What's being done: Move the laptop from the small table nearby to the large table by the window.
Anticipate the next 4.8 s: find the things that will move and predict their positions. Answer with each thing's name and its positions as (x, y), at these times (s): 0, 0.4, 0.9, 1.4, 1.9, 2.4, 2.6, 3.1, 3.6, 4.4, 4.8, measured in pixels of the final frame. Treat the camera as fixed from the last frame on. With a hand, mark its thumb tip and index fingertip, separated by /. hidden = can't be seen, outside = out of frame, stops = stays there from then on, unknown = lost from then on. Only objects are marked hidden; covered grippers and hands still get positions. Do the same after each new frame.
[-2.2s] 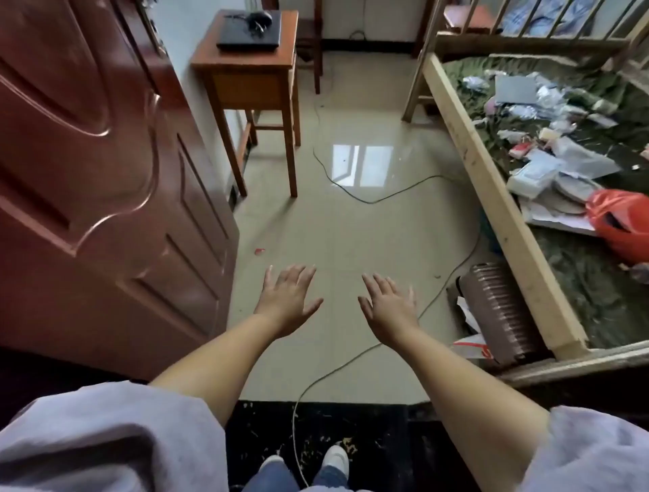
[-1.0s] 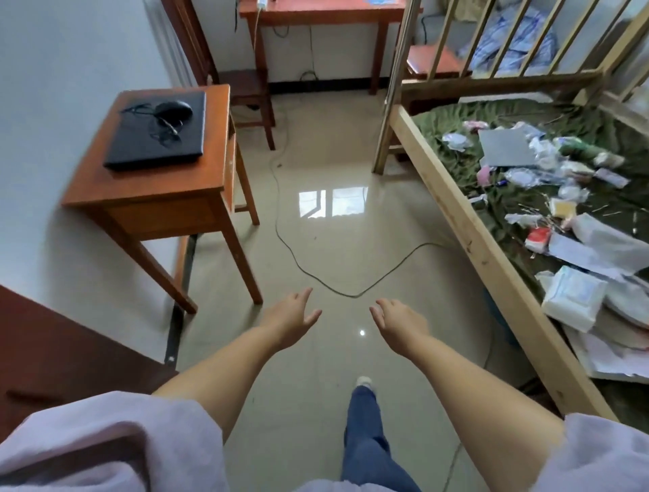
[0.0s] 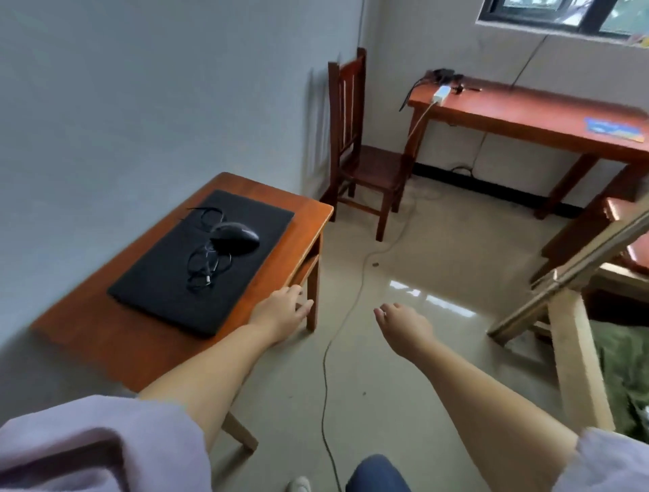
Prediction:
black laptop: (205, 260) (205, 260) (205, 260) (221, 258) (224, 253) (286, 204) (338, 194) (464, 193) (509, 169) (530, 115) (526, 108)
black wired mouse: (234, 236) (234, 236) (234, 236) (237, 247) (240, 243) (301, 203) (354, 197) (479, 200) (523, 177) (542, 120) (536, 113)
mouse cable with USB plug: hidden hidden (207, 290) (209, 298) (209, 292) (254, 220) (306, 202) (431, 193) (481, 164) (511, 111) (508, 104)
left hand: (311, 298)/(302, 293) (243, 262)/(233, 270) (161, 282)/(143, 292) (146, 306)/(135, 333) (138, 289)/(151, 319) (209, 196)/(207, 220) (270, 175)/(265, 195) (405, 165)/(394, 180) (455, 141)/(444, 152) (487, 96)/(478, 107) (487, 92)/(478, 102)
right hand: (381, 311)/(381, 314) (325, 230)/(329, 237) (263, 199)/(264, 201) (245, 203)/(254, 204) (248, 194)/(261, 208) (335, 168)/(339, 187) (395, 169)/(394, 189) (533, 181)/(529, 202) (577, 166)/(572, 186) (580, 111)/(576, 128) (571, 104)/(567, 119)

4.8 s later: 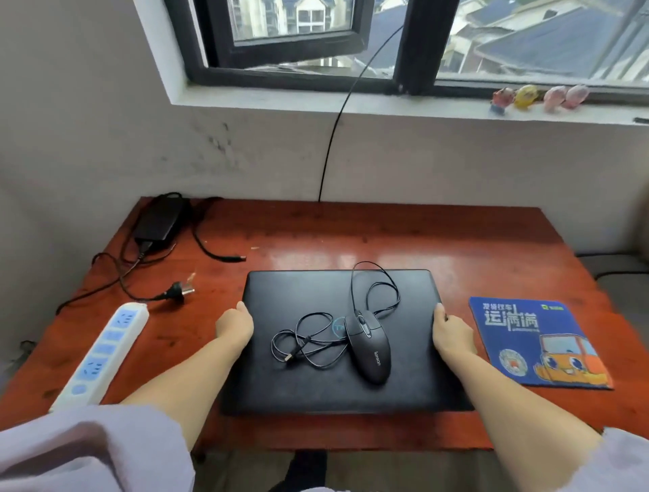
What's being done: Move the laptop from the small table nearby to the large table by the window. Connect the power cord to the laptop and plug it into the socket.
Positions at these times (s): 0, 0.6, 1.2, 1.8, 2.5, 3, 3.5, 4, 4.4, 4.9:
black laptop: (343, 338) (341, 293) (349, 287) (351, 287) (351, 287) (351, 287) (350, 286) (346, 272) (346, 263) (347, 260)
black wired mouse: (368, 346) (364, 301) (370, 298) (372, 295) hidden hidden hidden hidden hidden hidden
black charger cord with barrel connector: (233, 259) (233, 259) (233, 259) (233, 259) (237, 259) (252, 251) (269, 251) (264, 218) (270, 204) (273, 198)
mouse cable with USB plug: (290, 357) (300, 303) (308, 298) (309, 288) stops
left hand: (236, 305)/(231, 324) (254, 265)/(252, 285) (268, 258)/(258, 274) (262, 273)/(260, 271) (231, 259)/(235, 253) (248, 253)/(250, 250) (267, 253)/(264, 258) (264, 218)/(268, 217) (266, 205)/(270, 209) (269, 199)/(275, 203)
right hand: (439, 305)/(441, 328) (421, 266)/(423, 290) (427, 264)/(433, 285) (408, 242)/(410, 235) (275, 234)/(283, 238) (270, 234)/(285, 243) (270, 231)/(281, 245) (285, 207)/(294, 224) (297, 194)/(305, 199) (297, 190)/(303, 200)

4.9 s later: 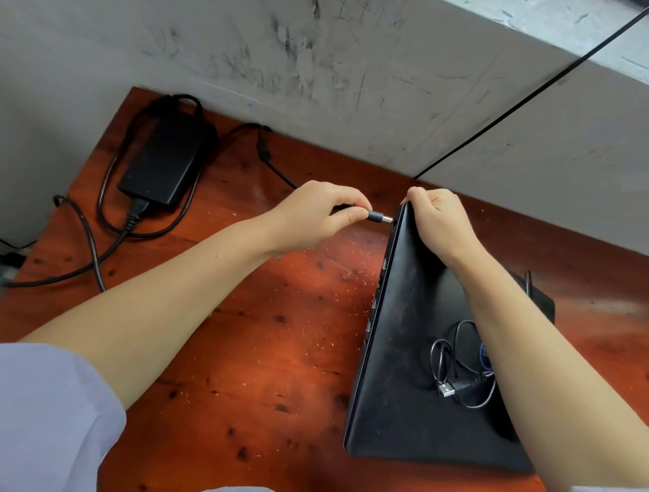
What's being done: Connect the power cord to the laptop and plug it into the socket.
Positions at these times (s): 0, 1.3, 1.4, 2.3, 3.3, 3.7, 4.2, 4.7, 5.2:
black laptop: (454, 345) (440, 345) (435, 344) (415, 331) stops
black charger cord with barrel connector: (374, 216) (360, 231) (347, 238) (329, 253) stops
black power cord with mains plug: (187, 312) (187, 312) (187, 312) (187, 312) (163, 292) (100, 339) (88, 344) (91, 346) (92, 350)
left hand: (365, 210)/(370, 213) (359, 220)/(358, 222) (349, 232)/(348, 228) (321, 262)/(321, 241) (128, 368)/(86, 351) (123, 368)/(81, 346) (121, 369)/(77, 347) stops
right hand: (412, 190)/(417, 217) (383, 197)/(384, 229) (369, 203)/(378, 238) (361, 251)/(358, 237) (151, 293)/(156, 278) (103, 335)/(88, 328) (82, 345)/(73, 332) (81, 344)/(81, 327) (85, 347)/(93, 333)

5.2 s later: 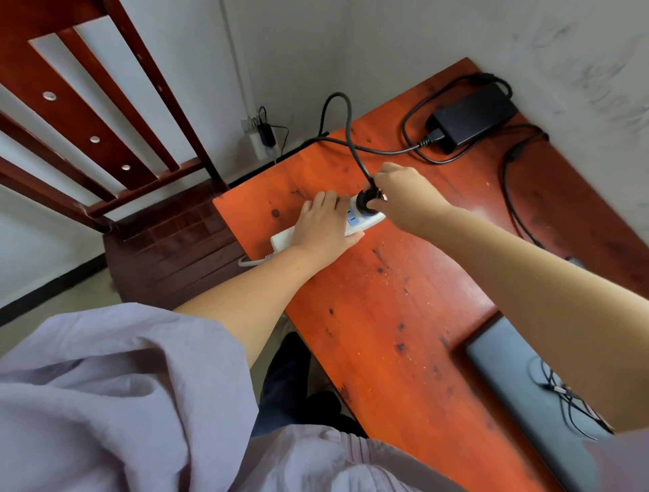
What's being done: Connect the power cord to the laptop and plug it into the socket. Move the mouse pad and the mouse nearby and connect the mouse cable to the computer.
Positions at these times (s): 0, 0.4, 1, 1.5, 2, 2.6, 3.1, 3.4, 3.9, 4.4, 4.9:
black laptop: (563, 370) (563, 370) (563, 370) (563, 370) (563, 370) (563, 370) (563, 370) (563, 370) (580, 418) (626, 429) (628, 429)
mouse cable with USB plug: hidden hidden hidden (641, 430) outside outside outside outside outside outside outside
left hand: (361, 226)/(344, 192) (360, 227)/(344, 196) (433, 256)/(440, 240) (568, 406)/(576, 380) (640, 432)/(636, 421) outside outside outside outside outside outside
right hand: (372, 195)/(375, 192) (372, 199)/(377, 197) (476, 277)/(479, 253) outside outside outside outside outside outside outside outside

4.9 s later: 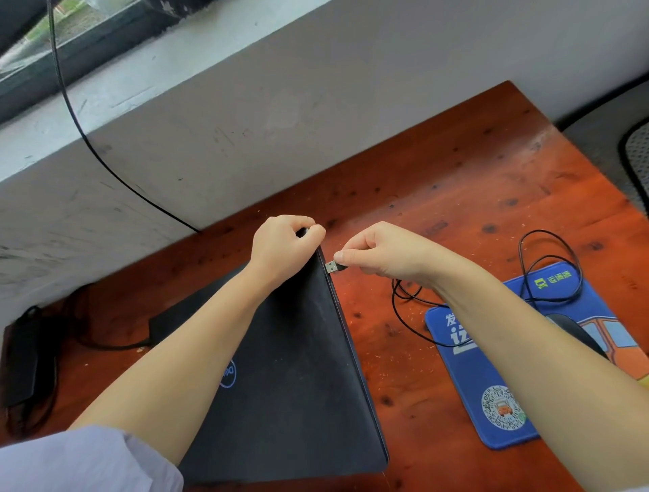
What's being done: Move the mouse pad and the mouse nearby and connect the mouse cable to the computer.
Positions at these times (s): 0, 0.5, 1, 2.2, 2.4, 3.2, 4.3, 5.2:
black laptop: (256, 368) (258, 368) (260, 370) (259, 369) (258, 369) (260, 370) (257, 368) (266, 352)
mouse cable with USB plug: (336, 266) (337, 268) (342, 272) (342, 268) (342, 269) (345, 273) (338, 266) (352, 267)
left hand: (314, 230)/(299, 247) (317, 229)/(305, 247) (320, 232)/(307, 251) (319, 230)/(308, 250) (319, 228)/(308, 249) (323, 232)/(309, 251) (315, 227)/(304, 248) (337, 237)/(319, 232)
right hand: (331, 252)/(341, 272) (333, 255)/(367, 266) (333, 261)/(346, 279) (329, 260)/(350, 279) (331, 259)/(351, 279) (334, 261)/(355, 284) (331, 267)/(328, 257) (349, 268)/(344, 258)

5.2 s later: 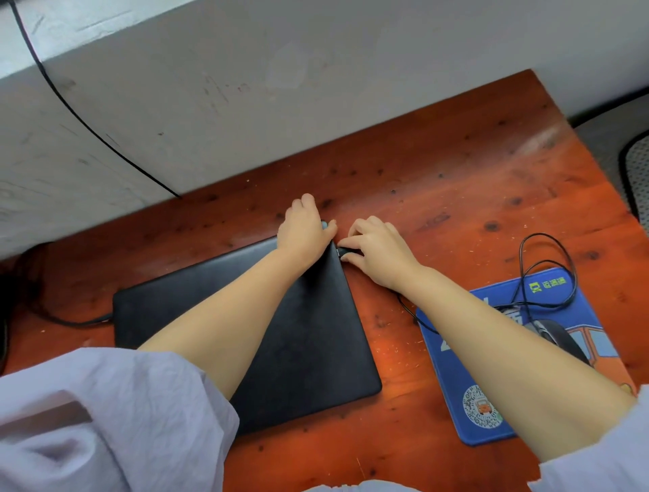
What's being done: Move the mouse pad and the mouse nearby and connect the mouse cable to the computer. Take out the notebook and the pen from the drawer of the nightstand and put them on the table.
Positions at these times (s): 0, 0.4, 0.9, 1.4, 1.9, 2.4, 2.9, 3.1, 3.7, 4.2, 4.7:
left hand: (333, 219)/(313, 211) (303, 267)/(299, 245) (355, 404)/(362, 374) outside outside outside outside outside outside outside outside
right hand: (342, 254)/(338, 242) (373, 263)/(362, 233) (434, 417)/(426, 377) outside outside outside outside outside outside outside outside

